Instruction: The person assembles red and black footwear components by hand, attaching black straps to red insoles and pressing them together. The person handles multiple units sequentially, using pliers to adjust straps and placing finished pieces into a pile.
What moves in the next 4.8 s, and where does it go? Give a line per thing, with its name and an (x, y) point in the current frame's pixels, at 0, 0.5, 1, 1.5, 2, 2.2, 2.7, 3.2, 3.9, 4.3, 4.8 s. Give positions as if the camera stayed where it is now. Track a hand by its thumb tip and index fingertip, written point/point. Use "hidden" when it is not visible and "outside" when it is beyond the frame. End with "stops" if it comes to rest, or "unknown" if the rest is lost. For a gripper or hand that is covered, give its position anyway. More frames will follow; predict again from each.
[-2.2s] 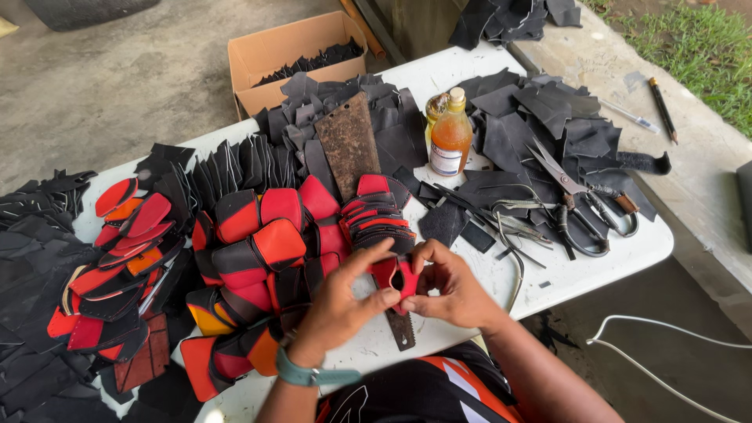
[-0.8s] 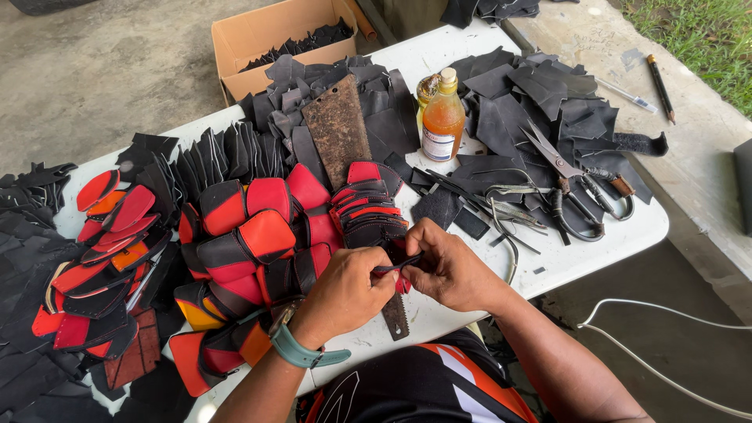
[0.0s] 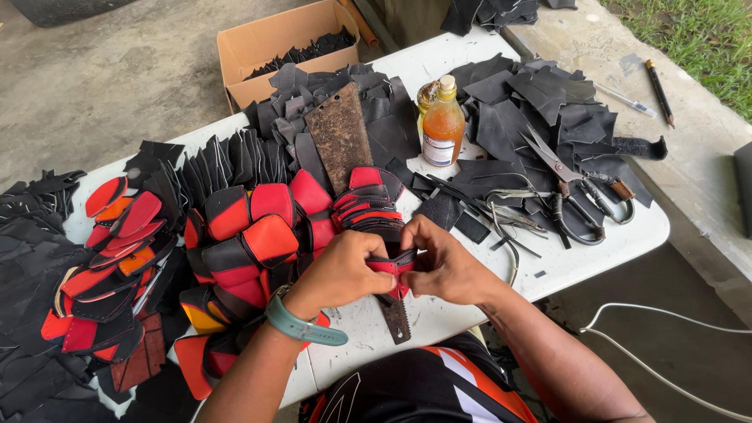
red and black stitched leather piece: (392, 273) (385, 266) (383, 273) (382, 272) (380, 281) (381, 281) (384, 285) (381, 280) (364, 259) (356, 244) (351, 233)
left hand: (392, 282)/(384, 270) (388, 283)/(379, 240) (386, 289)/(381, 253) (387, 291)/(382, 262) (387, 303)/(380, 269) (386, 304)/(380, 273) (387, 302)/(382, 276) (389, 296)/(384, 259) (357, 260)/(355, 242) (337, 256)/(342, 236) (333, 252)/(334, 228)
right hand: (405, 282)/(406, 248) (401, 279)/(401, 248) (401, 291)/(402, 255) (397, 299)/(397, 267) (396, 304)/(395, 264) (398, 304)/(397, 264) (406, 299)/(400, 260) (393, 303)/(388, 271) (431, 418)/(409, 383) (423, 381)/(420, 375) (417, 244)/(423, 250)

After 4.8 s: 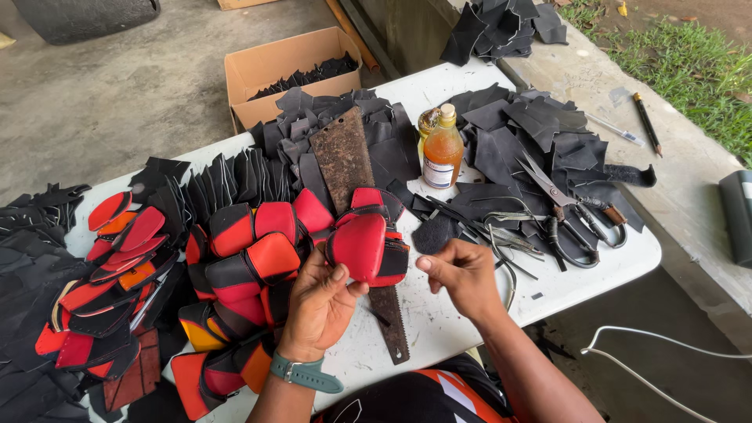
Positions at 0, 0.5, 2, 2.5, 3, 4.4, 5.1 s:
red and black stitched leather piece: (357, 246) (342, 191) (402, 237) (406, 309) (405, 320) (400, 310) (408, 315)
left hand: (339, 264)/(340, 240) (325, 208)/(332, 199) (383, 253)/(391, 229) (398, 299)/(402, 294) (407, 313)/(404, 309) (401, 302)/(381, 305) (408, 305)/(402, 305)
right hand: (420, 258)/(425, 264) (353, 294)/(346, 264) (430, 232)/(436, 235) (426, 307)/(414, 270) (418, 315)/(416, 295) (409, 305)/(422, 281) (423, 310)/(424, 291)

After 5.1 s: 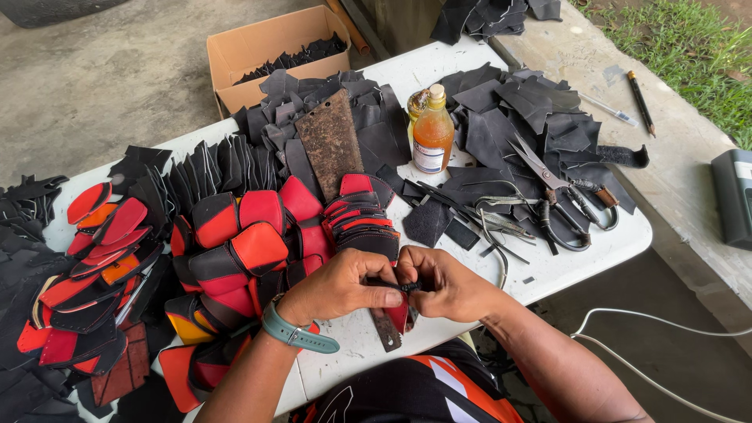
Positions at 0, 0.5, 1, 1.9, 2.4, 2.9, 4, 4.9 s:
red and black stitched leather piece: (398, 307) (391, 295) (389, 303) (386, 289) (384, 285) (384, 278) (383, 275) (381, 258)
left hand: (399, 297)/(392, 298) (391, 289)/(379, 291) (387, 291)/(372, 293) (385, 303)/(375, 285) (383, 297)/(376, 281) (384, 289)/(378, 270) (390, 299)/(384, 268) (377, 262)/(367, 238)
right hand: (413, 302)/(415, 282) (405, 292)/(400, 256) (403, 296)/(408, 269) (399, 300)/(396, 260) (397, 299)/(397, 262) (400, 291)/(398, 250) (403, 289)/(395, 256) (392, 262)/(390, 231)

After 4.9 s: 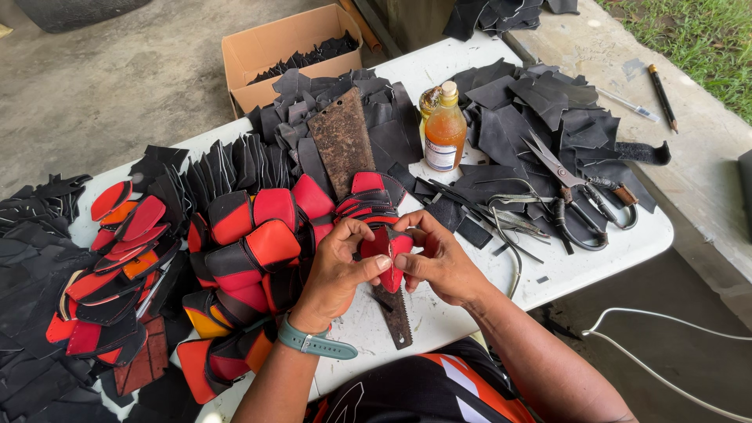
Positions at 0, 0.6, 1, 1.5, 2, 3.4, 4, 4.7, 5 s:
left hand: (383, 260)/(373, 236) (383, 278)/(371, 249) (389, 274)/(377, 252) (390, 280)/(380, 261) (392, 290)/(378, 270) (386, 271)/(377, 241) (387, 274)/(378, 251) (387, 267)/(374, 245) (386, 275)/(376, 244)
right hand: (397, 260)/(396, 229) (397, 280)/(396, 240) (400, 280)/(400, 244) (404, 286)/(402, 246) (402, 295)/(401, 255) (404, 265)/(397, 237) (401, 269)/(397, 250) (395, 267)/(395, 245) (401, 255)/(397, 241)

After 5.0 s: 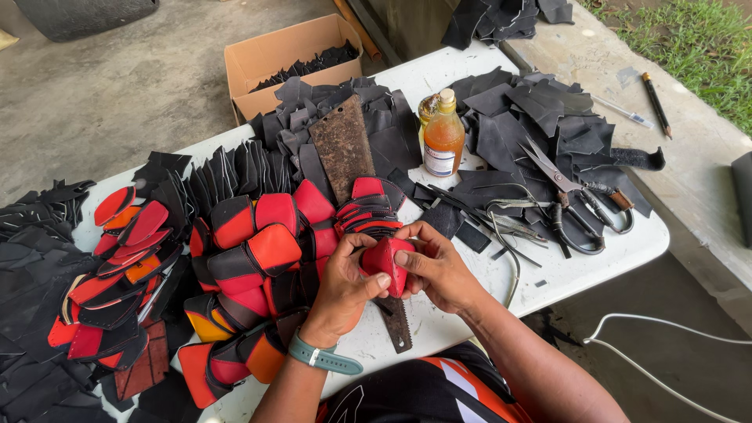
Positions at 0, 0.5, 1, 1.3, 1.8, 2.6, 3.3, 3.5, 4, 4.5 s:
red and black stitched leather piece: (387, 263) (389, 256) (393, 260) (399, 285) (399, 298) (400, 295) (397, 285) (397, 288) (403, 312) (397, 319)
left hand: (387, 275)/(377, 244) (384, 260)/(381, 235) (383, 265)/(384, 234) (390, 284)/(391, 257) (408, 300)/(398, 282) (399, 300)/(391, 275) (406, 303)/(393, 261) (394, 295)/(384, 259) (401, 297)/(402, 285) (400, 293)/(400, 287)
right hand: (401, 255)/(397, 242) (412, 236)/(404, 229) (419, 255)/(401, 228) (415, 320)/(405, 235) (414, 281)/(405, 276) (412, 297)/(413, 277) (402, 291)/(403, 271) (457, 252)/(461, 235) (525, 211)/(532, 205) (528, 233)/(530, 228)

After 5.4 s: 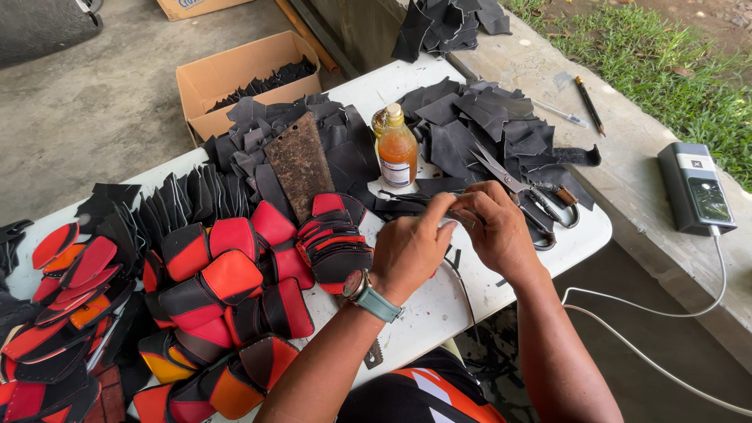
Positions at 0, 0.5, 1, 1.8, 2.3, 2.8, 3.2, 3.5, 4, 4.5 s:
red and black stitched leather piece: (395, 331) (410, 328) (430, 271) (314, 310) (349, 328) (282, 354) (279, 345) (319, 332) (191, 402) (335, 331)
long thin black leather strap: (452, 221) (464, 234) (457, 216) (354, 257) (378, 243) (339, 257) (353, 253) (349, 272) (209, 320) (353, 261)
tangle of thin black leather strips: (456, 219) (470, 222) (462, 224) (435, 224) (463, 215) (424, 223) (462, 190) (457, 214) (447, 195) (477, 203)
left hand: (452, 225)/(449, 203) (458, 283)/(434, 292) (457, 213)/(450, 206) (304, 237)/(318, 233) (365, 258)/(377, 259) (256, 279)/(277, 279) (260, 268)/(273, 266) (307, 251)/(324, 253) (127, 316)/(139, 317) (330, 251)/(341, 249)
right hand: (460, 216)/(459, 207) (493, 179)/(495, 178) (459, 210)/(466, 194) (501, 170)/(505, 163) (380, 278)/(374, 204) (446, 197)/(441, 184) (459, 157)/(487, 135) (378, 303)/(382, 211) (483, 157)/(504, 143) (413, 240)/(389, 239)

